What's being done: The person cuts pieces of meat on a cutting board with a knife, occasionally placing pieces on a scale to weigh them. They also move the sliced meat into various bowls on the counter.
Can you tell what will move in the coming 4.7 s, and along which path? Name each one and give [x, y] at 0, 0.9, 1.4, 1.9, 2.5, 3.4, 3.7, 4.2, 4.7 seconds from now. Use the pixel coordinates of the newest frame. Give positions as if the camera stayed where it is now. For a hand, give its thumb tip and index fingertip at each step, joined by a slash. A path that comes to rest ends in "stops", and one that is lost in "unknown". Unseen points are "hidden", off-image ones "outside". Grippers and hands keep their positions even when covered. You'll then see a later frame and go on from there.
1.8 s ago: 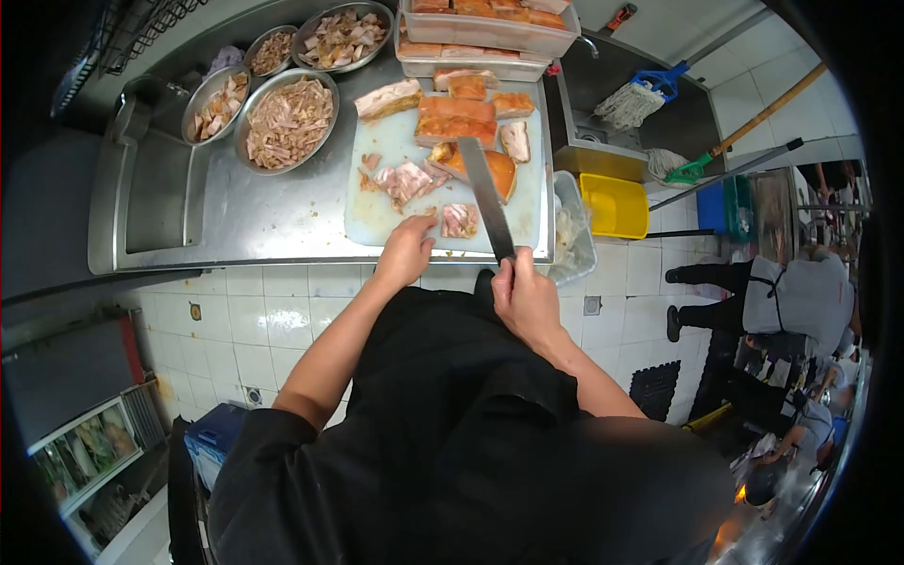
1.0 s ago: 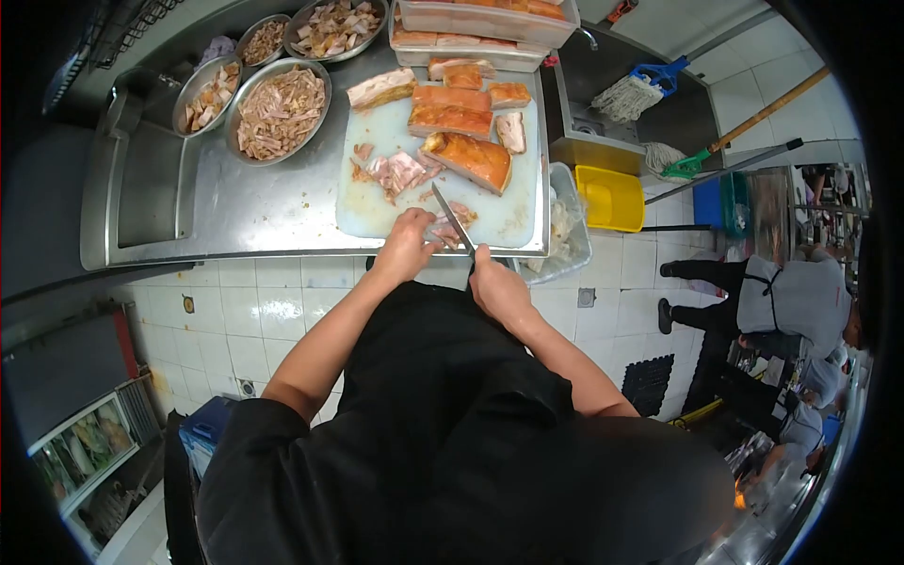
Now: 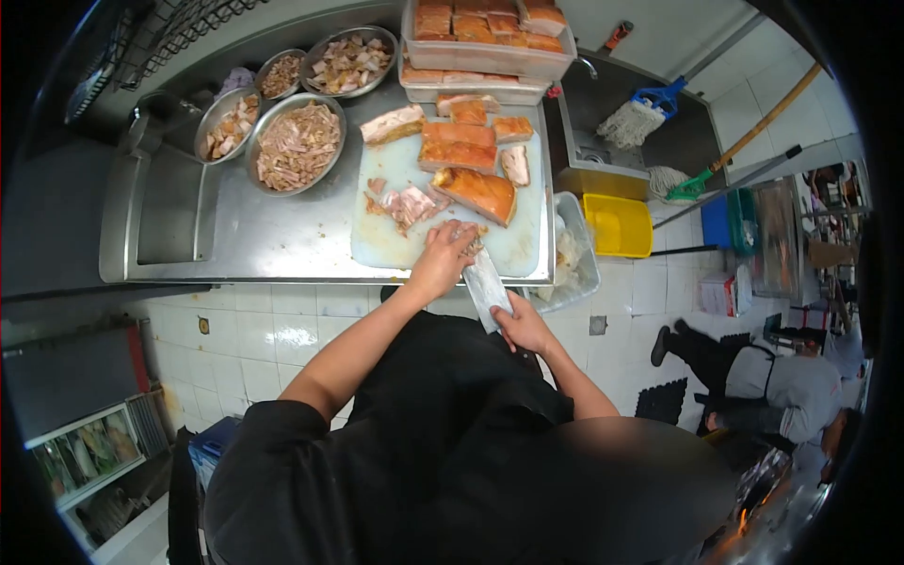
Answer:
large kitchen knife: [493, 301] [489, 259] [501, 264] [486, 253] [492, 256] [469, 249] [466, 249] [493, 261] [511, 292]
flat pink piece of meat: [414, 205] [415, 205] [430, 213] [453, 230] [460, 241] stops
left hand: [467, 258]/[476, 225] [406, 182]/[400, 163] [439, 226]/[432, 204] [450, 241]/[451, 230] [452, 238]/[457, 231] [448, 248]/[454, 241] [443, 250]/[449, 244] [438, 248]/[441, 236] [458, 253]/[450, 224]
right hand: [493, 306]/[488, 294] [504, 284]/[512, 270] [516, 291]/[523, 284] [505, 282]/[508, 269] [510, 288]/[516, 274] [494, 274]/[493, 265] [490, 274]/[488, 264] [505, 278]/[509, 264] [510, 302]/[509, 294]

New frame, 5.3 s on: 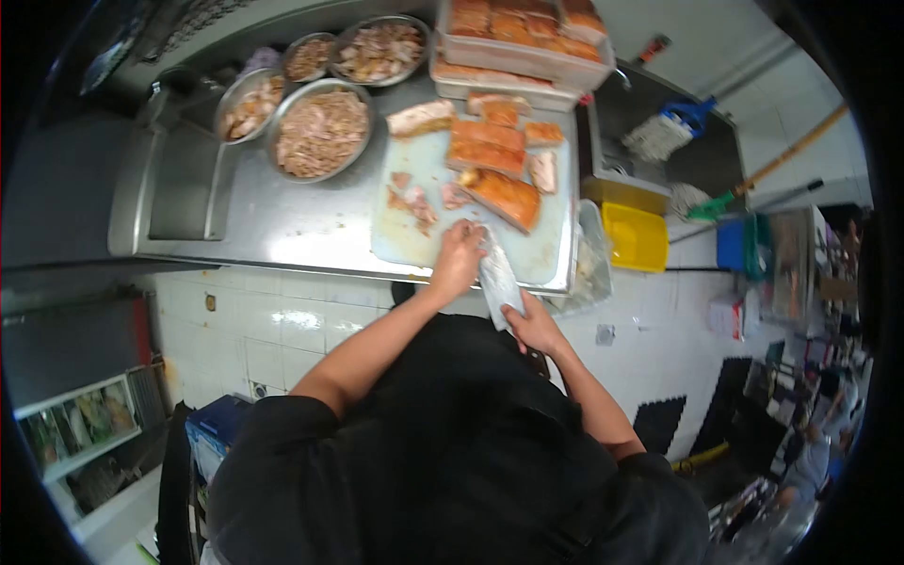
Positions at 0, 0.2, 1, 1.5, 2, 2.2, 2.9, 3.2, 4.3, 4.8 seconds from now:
large kitchen knife: [504, 292] [476, 265] [529, 284] [508, 269] [484, 262] [479, 252] [467, 249] [468, 249] [468, 275] [403, 208]
flat pink piece of meat: [479, 240] [443, 204] hidden hidden hidden hidden hidden hidden hidden hidden
small pink piece of meat: [455, 195] [456, 196] [461, 200] [476, 252] [471, 253] [472, 251] [470, 239] [470, 238] [447, 216] [303, 122]
left hand: [479, 249]/[481, 223] [439, 210]/[439, 192] [462, 207]/[454, 192] [467, 255]/[471, 242] [462, 252]/[467, 244] [458, 248]/[464, 240] [448, 251]/[454, 249] [446, 251]/[455, 246] [441, 223]/[441, 196] [312, 117]/[308, 107]
right hand: [503, 304]/[502, 291] [473, 275]/[473, 259] [536, 312]/[545, 301] [519, 305]/[526, 292] [500, 285]/[501, 276] [496, 272]/[497, 263] [474, 269]/[481, 256] [474, 267]/[483, 230] [464, 281]/[465, 269] [412, 238]/[422, 227]

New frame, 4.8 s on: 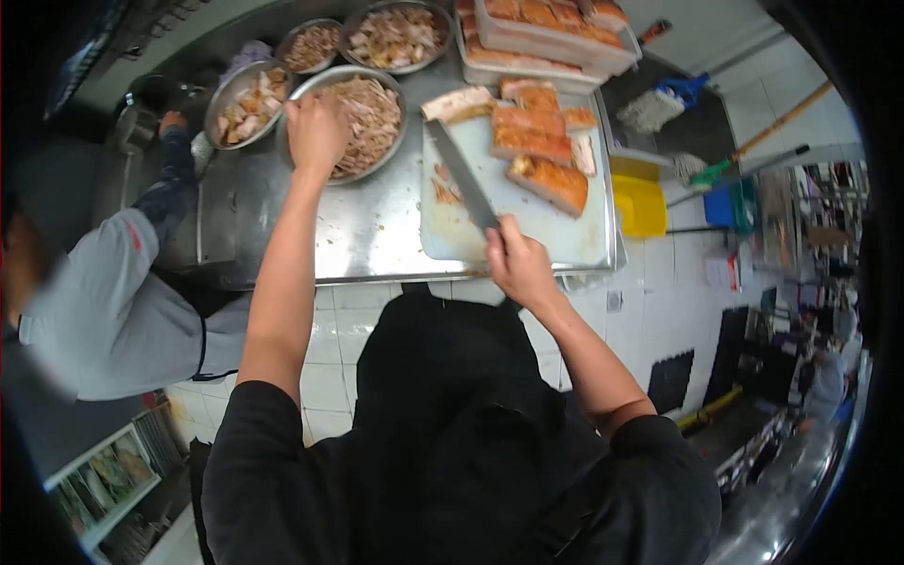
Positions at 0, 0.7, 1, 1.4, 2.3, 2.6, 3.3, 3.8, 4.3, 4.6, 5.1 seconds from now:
large kitchen knife: [476, 202] [525, 227] [531, 229] [545, 230] [528, 225] [520, 219] [566, 256] [559, 242] [570, 251] [558, 245] [539, 228]
bunch of brownish meat scraps: [446, 186] [472, 203] [468, 202] [470, 210] [475, 216] [473, 215] [495, 224] [481, 222] [498, 222] stops
left hand: [347, 106]/[338, 96] [475, 206]/[485, 191] [471, 201]/[468, 191] [507, 232]/[515, 227] [503, 232]/[512, 227] [505, 231]/[511, 226] [523, 245]/[520, 222] [501, 229]/[499, 209] [522, 237]/[524, 219] [527, 234]/[530, 220] [515, 231]/[518, 224]
right hand: [491, 234]/[498, 221] [535, 251]/[542, 247] [544, 252]/[549, 246] [558, 251]/[562, 242] [547, 247]/[545, 239] [533, 234]/[536, 227] [579, 280]/[585, 275] [575, 272]/[580, 262] [581, 271]/[587, 266] [573, 275]/[577, 265] [558, 252]/[555, 239]

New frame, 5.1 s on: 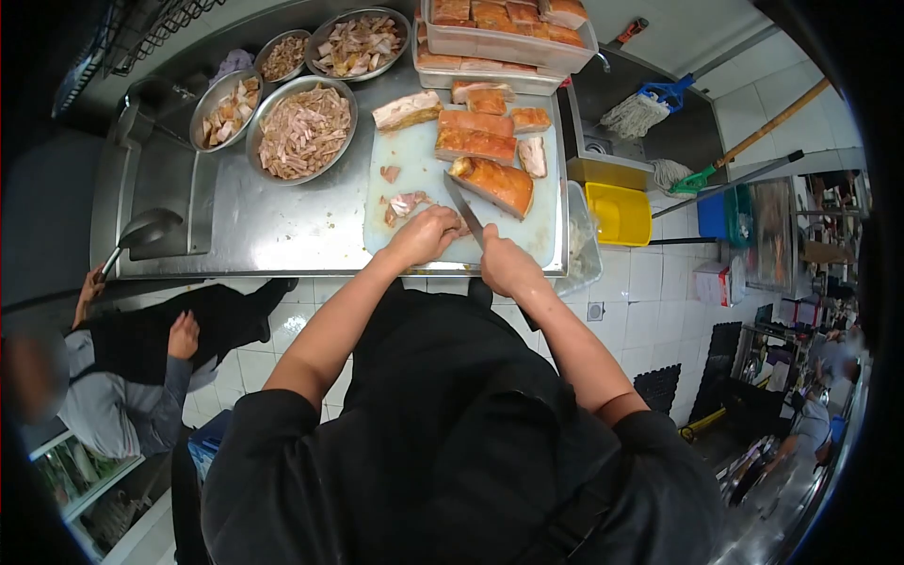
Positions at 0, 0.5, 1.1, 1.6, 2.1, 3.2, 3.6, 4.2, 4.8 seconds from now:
large kitchen knife: [475, 229] [469, 213] [458, 213] [455, 216] [477, 245] [447, 231] [438, 218] [463, 230] [493, 260]
left hand: [453, 231]/[457, 224] [453, 236]/[458, 232] [443, 237]/[448, 234] [437, 235]/[443, 233] [425, 223]/[433, 217] [420, 226]/[426, 221] [418, 225]/[426, 219] [425, 214]/[423, 202] [468, 206]/[475, 204]
right hand: [493, 253]/[491, 240] [482, 234]/[484, 224] [464, 233]/[471, 225] [459, 237]/[468, 225] [477, 269]/[490, 262] [463, 261]/[465, 249] [446, 240]/[450, 232] [465, 240]/[477, 234] [495, 277]/[504, 272]

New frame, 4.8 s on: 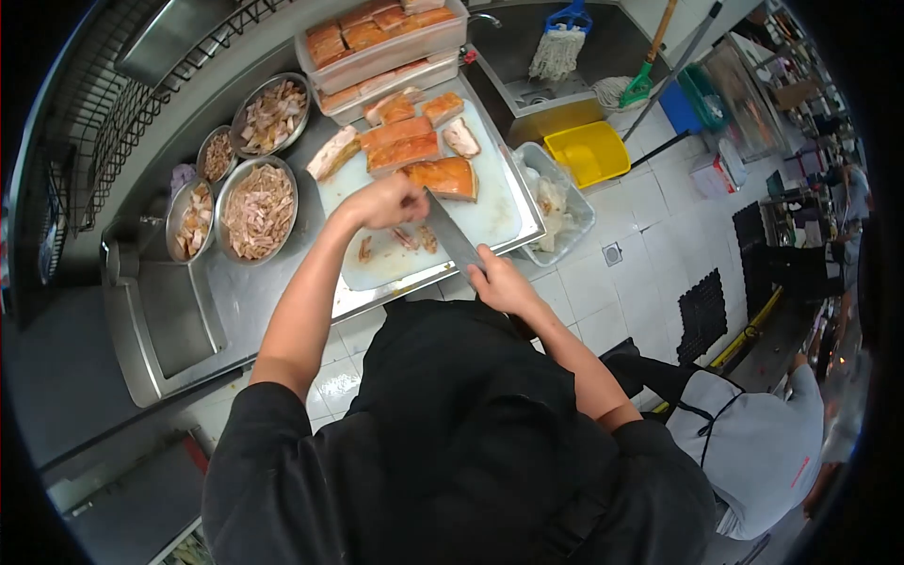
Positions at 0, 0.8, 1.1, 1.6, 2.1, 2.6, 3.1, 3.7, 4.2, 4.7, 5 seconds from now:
large kitchen knife: [460, 250] [405, 231] [404, 234] [399, 234] [394, 232] [400, 252] [371, 245] [394, 245] [374, 240] stops
left hand: [413, 213]/[420, 207] [389, 250]/[395, 246] [392, 249]/[398, 244] [386, 251]/[390, 248] [375, 246]/[379, 242] [362, 258]/[367, 242] [369, 260]/[373, 253] [370, 274]/[372, 252] [372, 262]/[375, 255] [364, 260]/[368, 258] [362, 260]/[367, 259]
right hand: [468, 265]/[476, 257] [418, 241]/[422, 232] [413, 245]/[418, 237] [407, 250]/[410, 237] [398, 242]/[408, 233] [409, 265]/[416, 250] [391, 262]/[391, 250] [406, 258]/[411, 242] [389, 257]/[391, 246] [379, 261]/[384, 250] [375, 257]/[383, 248]

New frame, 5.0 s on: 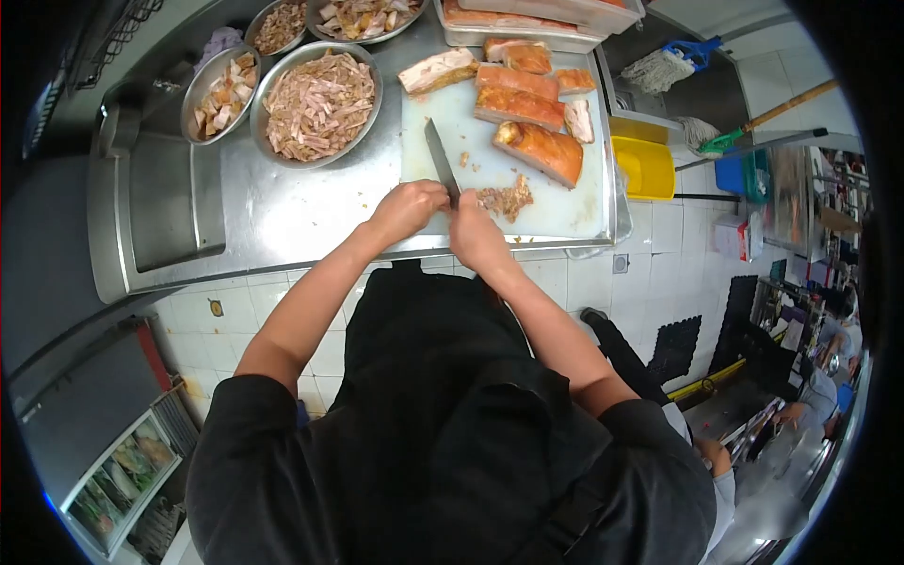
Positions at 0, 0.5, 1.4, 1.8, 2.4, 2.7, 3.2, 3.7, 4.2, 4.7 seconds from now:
large kitchen knife: [452, 188] [550, 230] [518, 240] [423, 202] [483, 212] [578, 220] [582, 216] [545, 202] [534, 205] [522, 190]
orange-skinned pork slab with a browned end: [540, 151] [540, 151] [540, 151] [540, 151] [540, 151] [540, 151] [513, 170] [486, 186] stops
bunch of brownish meat scraps: [494, 199] [501, 198] [507, 204] [406, 158] hidden hidden hidden hidden hidden hidden
left hand: [437, 204]/[441, 203] [472, 200]/[472, 178] [525, 205]/[508, 163] [403, 119]/[404, 98] [318, 64]/[300, 50] [304, 46]/[285, 47] [511, 144]/[484, 122] [482, 154]/[447, 141] [488, 157]/[450, 142] [487, 160]/[454, 142]
right hand: [455, 206]/[466, 199] [556, 264]/[563, 249] [514, 253]/[514, 251] [417, 205]/[423, 197] [487, 233]/[498, 235] [574, 245]/[581, 248] [594, 240]/[596, 235] [557, 231]/[560, 216] [556, 239]/[553, 229] [546, 220]/[542, 205]

